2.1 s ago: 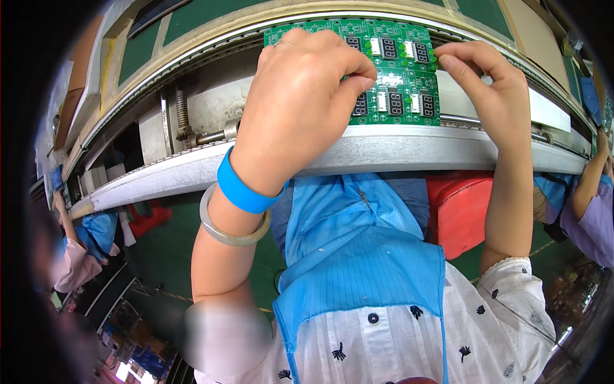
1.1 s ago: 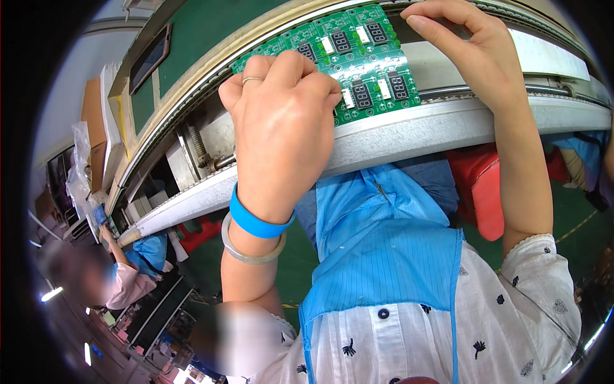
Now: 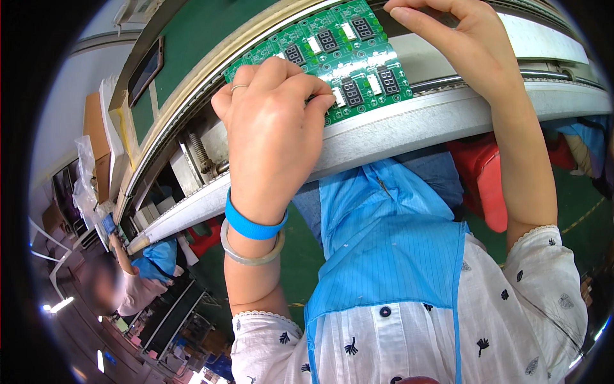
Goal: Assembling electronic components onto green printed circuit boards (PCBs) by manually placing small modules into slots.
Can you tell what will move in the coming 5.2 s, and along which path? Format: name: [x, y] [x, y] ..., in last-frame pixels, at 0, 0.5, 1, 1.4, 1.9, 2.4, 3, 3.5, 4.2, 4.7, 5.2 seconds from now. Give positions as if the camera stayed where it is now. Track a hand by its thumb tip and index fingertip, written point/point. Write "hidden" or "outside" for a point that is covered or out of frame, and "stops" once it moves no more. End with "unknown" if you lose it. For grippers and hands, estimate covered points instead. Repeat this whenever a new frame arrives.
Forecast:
small green LED: hidden hidden hidden hidden hidden [237, 8] [255, 99] [263, 122] [269, 125] stops
small green LED: hidden hidden hidden hidden hidden hidden [396, 36] [400, 63] [403, 69] [398, 72] [396, 75]
left hand: [322, 98]/[320, 95] [214, 12]/[208, 6] outside outside outside [219, 20]/[233, 1] [245, 110]/[243, 90] [255, 133]/[249, 117] [260, 134]/[255, 119] [262, 135]/[256, 121] [263, 136]/[259, 123]
right hand: [398, 15]/[395, 10] outside outside outside outside outside [409, 39]/[396, 26] [417, 64]/[405, 54] [416, 68]/[398, 49] [416, 67]/[393, 48] [425, 53]/[400, 33]

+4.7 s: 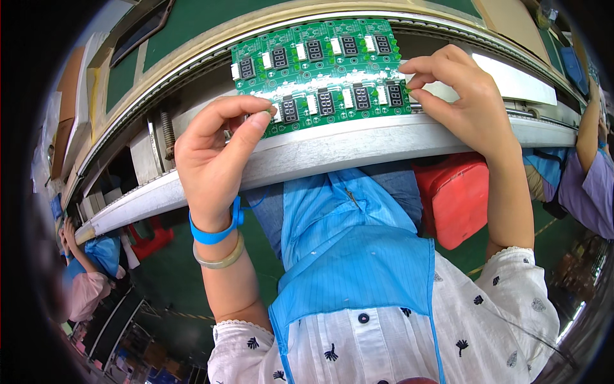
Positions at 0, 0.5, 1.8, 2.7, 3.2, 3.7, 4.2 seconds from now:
small green LED: [272, 112] [275, 111] [248, 121] [272, 120] [273, 121] [273, 121] hidden
left hand: [262, 120]/[261, 102] [266, 120]/[265, 106] [241, 131]/[242, 119] [264, 127]/[266, 117] [264, 128]/[263, 119] [266, 126]/[263, 121] [239, 117]/[232, 110]
right hand: [417, 89]/[404, 68] [428, 79]/[413, 58] unknown

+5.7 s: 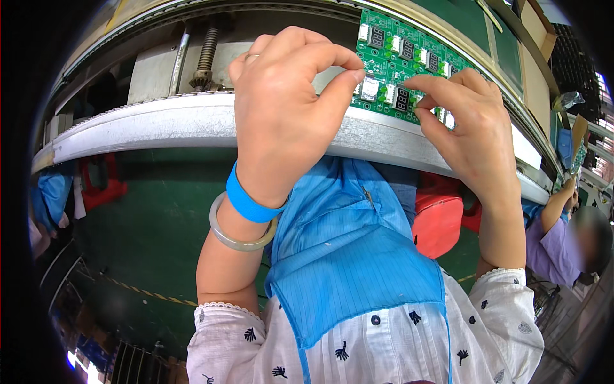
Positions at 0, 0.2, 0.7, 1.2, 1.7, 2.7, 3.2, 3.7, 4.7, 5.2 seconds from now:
small green LED: hidden hidden hidden hidden [410, 107] [408, 110] [421, 152] [431, 191] [418, 108] [416, 109]
left hand: [345, 75]/[343, 66] [345, 75]/[343, 66] [346, 75]/[343, 66] [352, 77]/[349, 71] [351, 75]/[349, 70] [340, 74]/[340, 65] [422, 166]/[414, 173] [426, 184]/[426, 201] [355, 99]/[343, 98] [359, 101]/[350, 99]
right hand: [427, 109]/[413, 87] [427, 106]/[413, 84] [431, 103]/[410, 80] [475, 61]/[475, 48] [425, 117]/[421, 104] [418, 116]/[419, 110] [436, 158]/[442, 147] [438, 200]/[442, 187] [428, 115]/[429, 107] [427, 114]/[427, 106]

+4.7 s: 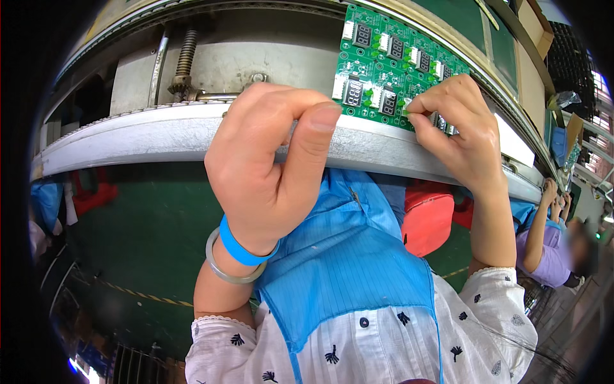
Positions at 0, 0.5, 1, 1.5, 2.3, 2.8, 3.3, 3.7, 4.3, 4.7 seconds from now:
green circuit board panel: [411, 79] [411, 79] [411, 79] [471, 102] [540, 168] [543, 168] [543, 168] hidden hidden hidden
left hand: [335, 107]/[322, 105] [339, 110]/[330, 105] [291, 110]/[302, 111] [234, 114]/[268, 111] [233, 94]/[251, 96] [286, 110]/[287, 114] [92, 74]/[97, 83] [68, 91]/[62, 111] [105, 68]/[83, 101] [242, 58]/[196, 40]
right hand: [417, 118]/[419, 109] [416, 117]/[417, 108] [363, 124]/[365, 102] [343, 126]/[375, 109] [513, 136]/[515, 150] [454, 123]/[453, 113] [452, 117]/[453, 124] [457, 111]/[458, 120] [456, 116]/[455, 120] [452, 119]/[451, 123]

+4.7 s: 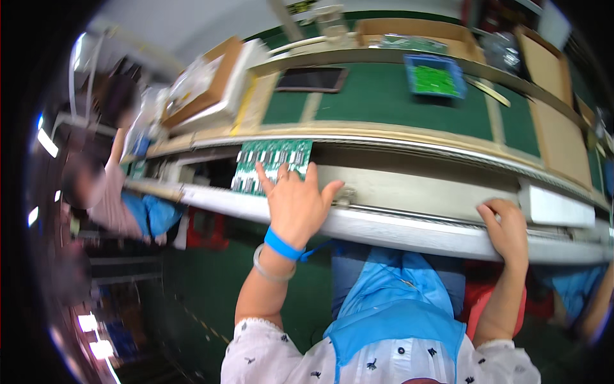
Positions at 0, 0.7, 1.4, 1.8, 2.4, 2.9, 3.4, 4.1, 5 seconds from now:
green circuit board panel: [272, 168] [442, 186] [442, 191] stops
small green LED: hidden hidden hidden hidden [440, 141] [442, 147] [442, 150] [437, 163] [434, 168]
left hand: [335, 182]/[309, 167] [483, 242]/[487, 197] [430, 83]/[428, 76] [424, 62]/[422, 59] [414, 132]/[419, 126] [410, 140]/[415, 132] [410, 140]/[414, 134] [409, 146]/[409, 140] [413, 142]/[411, 142]
right hand: [481, 207]/[485, 211] [504, 191]/[502, 187] [447, 77]/[447, 71] [439, 71]/[442, 70] [446, 142]/[438, 135] [446, 149]/[437, 141] [447, 153]/[439, 143] [444, 168]/[433, 155] [442, 170]/[432, 159]

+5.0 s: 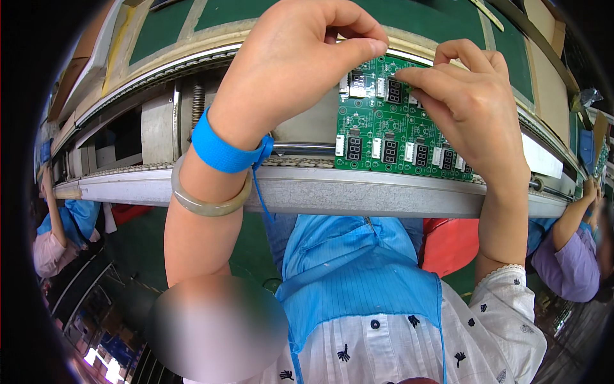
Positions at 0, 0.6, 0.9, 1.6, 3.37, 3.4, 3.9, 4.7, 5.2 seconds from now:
small green LED: [385, 49] [384, 55] [380, 55] [386, 56] [379, 62] [379, 62] [370, 82] stops
left hand: [379, 44]/[371, 45] [378, 56]/[369, 47] [368, 56]/[364, 47] [377, 52]/[368, 50] [367, 61]/[363, 53] [365, 61]/[362, 53] [357, 80]/[359, 71] stops
right hand: [421, 94]/[406, 75] [424, 93]/[422, 83] [422, 93]/[423, 84] [424, 93]/[423, 84] [447, 67]/[451, 61] [449, 68]/[452, 62] [477, 82]/[472, 67] [462, 70]/[459, 74] [461, 70]/[459, 76]

